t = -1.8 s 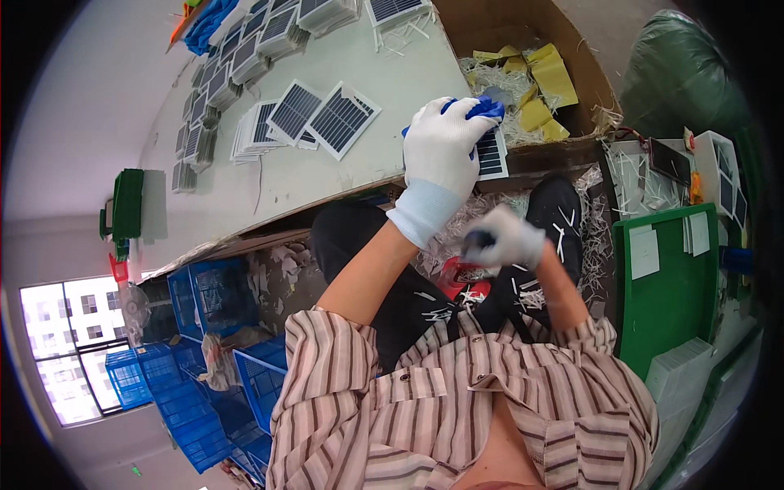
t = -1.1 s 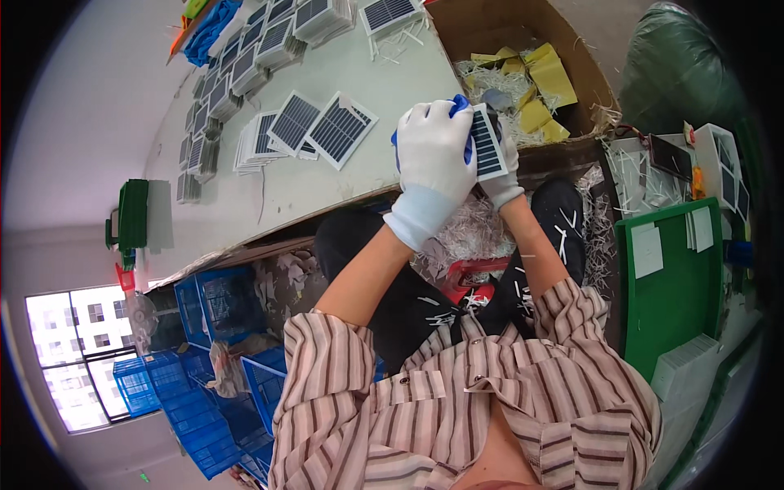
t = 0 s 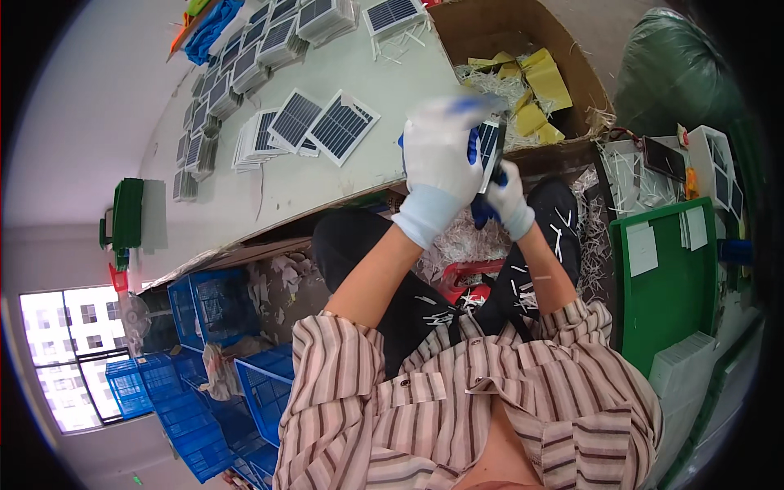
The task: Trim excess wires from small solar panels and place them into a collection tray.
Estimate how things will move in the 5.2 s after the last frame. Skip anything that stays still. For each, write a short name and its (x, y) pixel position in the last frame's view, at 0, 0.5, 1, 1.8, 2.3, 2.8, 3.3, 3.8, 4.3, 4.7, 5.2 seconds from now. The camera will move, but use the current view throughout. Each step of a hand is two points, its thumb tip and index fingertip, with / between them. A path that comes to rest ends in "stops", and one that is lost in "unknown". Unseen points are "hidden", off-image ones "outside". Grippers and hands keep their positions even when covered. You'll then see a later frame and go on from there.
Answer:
flat metal trimming knife: (500, 145) (493, 139) (486, 133) (656, 228) (451, 116) (529, 111) (513, 184) (510, 154) (506, 126) (503, 104) (476, 224)
small white-edged solar panel: (484, 153) (485, 146) (482, 149) (639, 245) stops
small white-edged solar panel: (341, 126) (341, 126) (341, 126) (419, 125) (460, 140) (455, 140) (484, 140) (486, 138) (483, 137) (481, 148) (475, 142)
left hand: (471, 140)/(477, 112) (473, 136)/(473, 106) (470, 138)/(466, 102) (424, 133)/(421, 98) (441, 139)/(440, 109) (446, 142)/(443, 109) (473, 139)/(476, 108) (475, 143)/(475, 109) (472, 144)/(472, 113) (467, 146)/(467, 111) (464, 138)/(469, 109)
right hand: (467, 192)/(469, 189) (465, 159)/(480, 146) (496, 160)/(496, 127) (648, 245)/(656, 246) (471, 140)/(480, 110) (507, 130)/(505, 128) (480, 202)/(481, 195) (479, 130)/(477, 121) (478, 128)/(479, 123) (482, 155)/(480, 139) (467, 226)/(467, 215)

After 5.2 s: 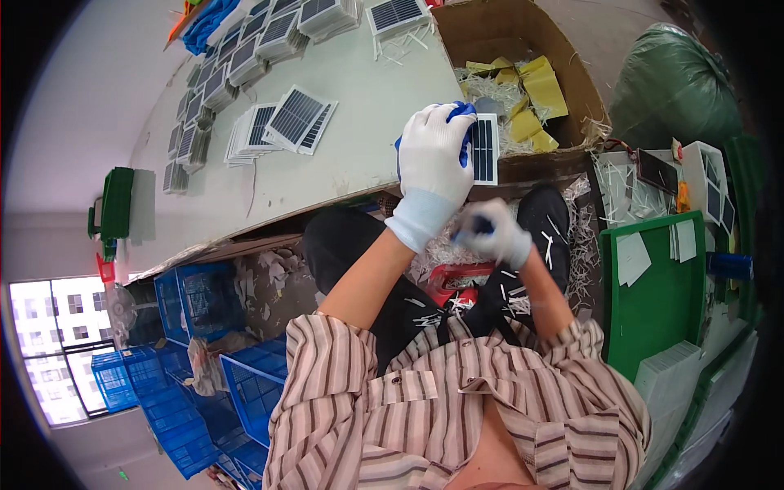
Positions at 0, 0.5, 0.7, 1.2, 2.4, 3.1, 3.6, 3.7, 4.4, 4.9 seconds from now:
flat metal trimming knife: (469, 229) (466, 90) (499, 123) (499, 145) (505, 198) (501, 142) (496, 168) (517, 169) (651, 192) (655, 242)
small white-edged solar panel: (474, 149) (478, 150) (466, 154) (468, 161) (475, 148) (474, 146) (476, 145) (484, 142) (604, 181) (633, 258)
small white-edged solar panel: (295, 116) (295, 116) (295, 116) (295, 116) (295, 116) (295, 116) (295, 116) (295, 116) (302, 127) (420, 129)
left hand: (462, 144)/(470, 115) (470, 149)/(470, 115) (461, 148)/(457, 111) (452, 156)/(468, 127) (466, 141)/(468, 108) (457, 143)/(461, 113) (462, 147)/(459, 111) (461, 145)/(462, 111) (309, 121)/(291, 94) (408, 147)/(413, 108)
right hand: (459, 230)/(460, 220) (464, 132)/(472, 122) (474, 151)/(468, 144) (475, 181)/(477, 177) (459, 219)/(465, 203) (472, 175)/(471, 174) (464, 165)/(470, 150) (469, 138)/(464, 126) (619, 201)/(621, 193) (644, 259)/(651, 260)

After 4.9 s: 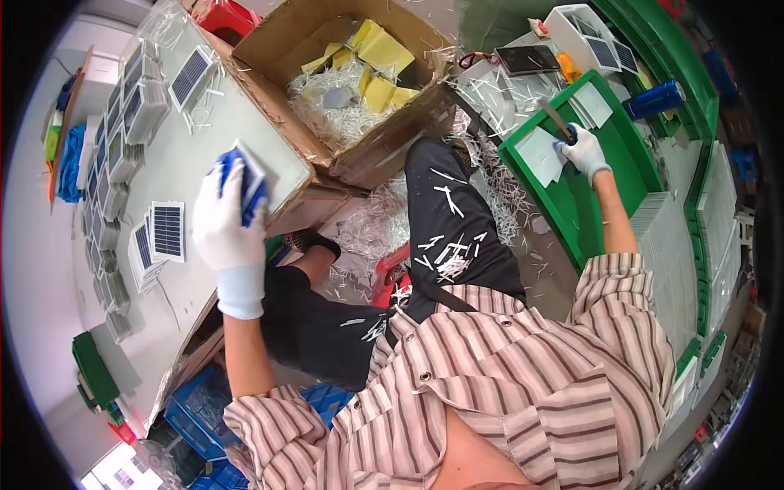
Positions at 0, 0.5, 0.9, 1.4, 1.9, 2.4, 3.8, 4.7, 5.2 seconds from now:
flat metal trimming knife: (560, 124) (571, 119) (347, 126) (343, 129) (340, 132) hidden (356, 237) (337, 140) (326, 142)
small white-edged solar panel: (246, 179) (277, 163) (299, 162) (294, 155) (280, 173) (282, 162) (268, 184) (260, 194) (261, 178)
left hand: (250, 198)/(231, 164) (282, 171)/(262, 142) (295, 154)/(290, 126) (309, 152)/(290, 122) (291, 161)/(279, 135) (304, 157)/(280, 131) (288, 165)/(279, 138) (292, 172)/(276, 144) (299, 169)/(276, 139)
right hand: (558, 146)/(567, 143) (549, 141)/(553, 138) (333, 180)/(337, 173) (322, 147)/(327, 133) (333, 184)/(333, 179) (311, 154)/(316, 133) (349, 233)/(346, 222) (331, 192)/(330, 186) (316, 164)/(318, 147)

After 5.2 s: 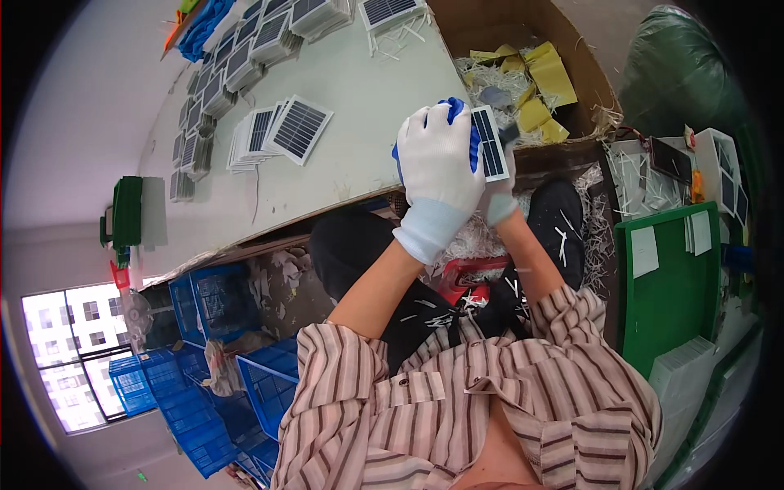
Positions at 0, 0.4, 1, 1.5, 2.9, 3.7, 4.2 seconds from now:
flat metal trimming knife: (499, 137) (493, 134) (687, 222) (598, 193) (483, 85) (516, 153) (511, 130)
small white-edged solar panel: (481, 146) (475, 151) (655, 242) (645, 253) stops
small white-edged solar panel: (299, 129) (299, 129) (307, 127) (462, 136) (498, 159) (487, 148) (484, 143)
left hand: (470, 148)/(467, 110) (466, 145)/(464, 110) (306, 124)/(305, 98) (455, 134)/(454, 102) (493, 145)/(500, 114) (473, 144)/(474, 111) (462, 142)/(460, 110)
right hand: (470, 149)/(478, 134) (505, 147)/(499, 121) (668, 240)/(672, 240) (586, 194)/(593, 189) (478, 117)/(476, 112) (480, 165)/(490, 143) (483, 166)/(480, 160)

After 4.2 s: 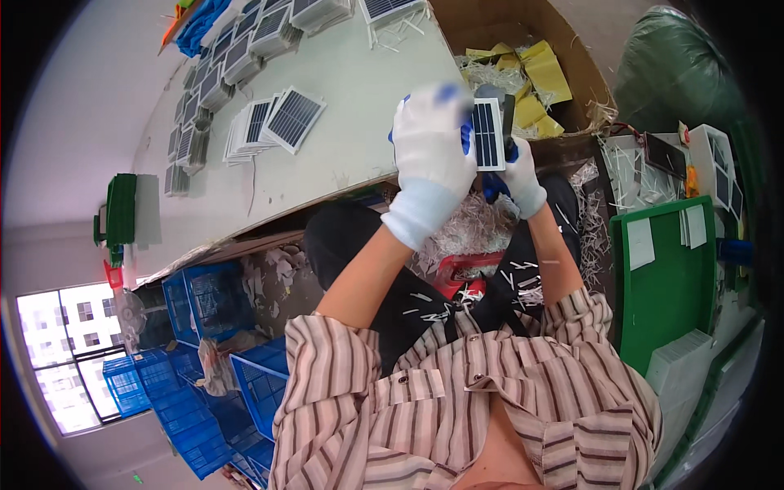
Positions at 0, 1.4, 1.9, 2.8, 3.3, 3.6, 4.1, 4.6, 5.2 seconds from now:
flat metal trimming knife: (508, 125) (511, 132) (526, 153) (498, 134) (671, 211) (659, 225) (521, 142) (511, 166) (509, 131)
small white-edged solar panel: (483, 135) (485, 146) (485, 143) (489, 141) (640, 217) (639, 243) stops
small white-edged solar panel: (294, 119) (294, 119) (294, 119) (294, 119) (292, 120) (434, 118) (491, 148) (483, 145) (486, 139)
left hand: (462, 134)/(460, 103) (467, 130)/(471, 104) (465, 125)/(467, 102) (468, 130)/(460, 98) (295, 123)/(287, 99) (406, 153)/(418, 119) (476, 135)/(476, 106) (477, 131)/(471, 98) (468, 139)/(475, 109)
right hand: (481, 160)/(478, 154) (480, 165)/(481, 160) (487, 181)/(495, 168) (514, 154)/(509, 125) (650, 221)/(655, 230) (648, 240)/(654, 249) (489, 169)/(495, 172) (482, 166)/(491, 152) (479, 167)/(479, 162)

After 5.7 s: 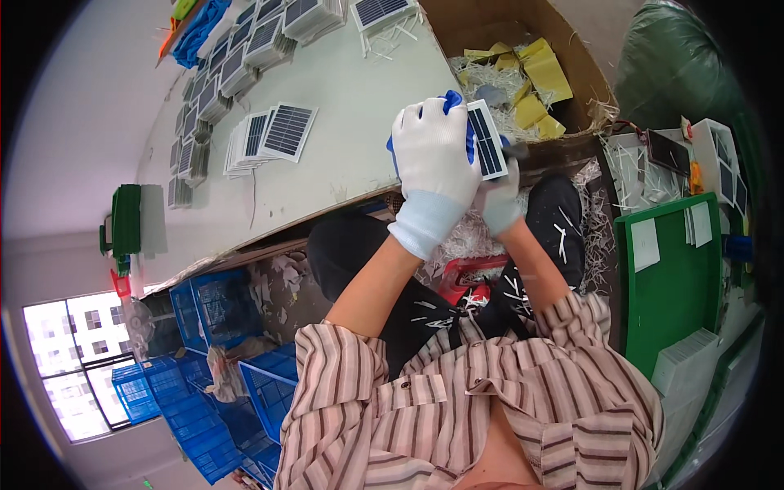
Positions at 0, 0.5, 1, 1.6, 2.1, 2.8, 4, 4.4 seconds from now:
flat metal trimming knife: (510, 148) (506, 166) (501, 187) (482, 86) (458, 244) hidden (673, 215) (557, 126)
small white-edged solar panel: (479, 142) (483, 151) (470, 153) (476, 153) (470, 143) (483, 139) (651, 246) (653, 248)
small white-edged solar panel: (287, 131) (287, 131) (287, 131) (287, 131) (287, 131) (287, 131) (415, 126) (485, 144)
left hand: (463, 140)/(463, 108) (471, 138)/(471, 106) (461, 142)/(464, 111) (467, 142)/(462, 106) (460, 135)/(465, 105) (466, 136)/(468, 104) (401, 133)/(394, 104) (463, 144)/(462, 105)
right hand: (469, 152)/(475, 136) (461, 123)/(460, 112) (466, 209)/(466, 201) (461, 124)/(462, 112) (463, 234)/(465, 228) (462, 130)/(467, 111) (662, 227)/(669, 223) (513, 147)/(507, 143)

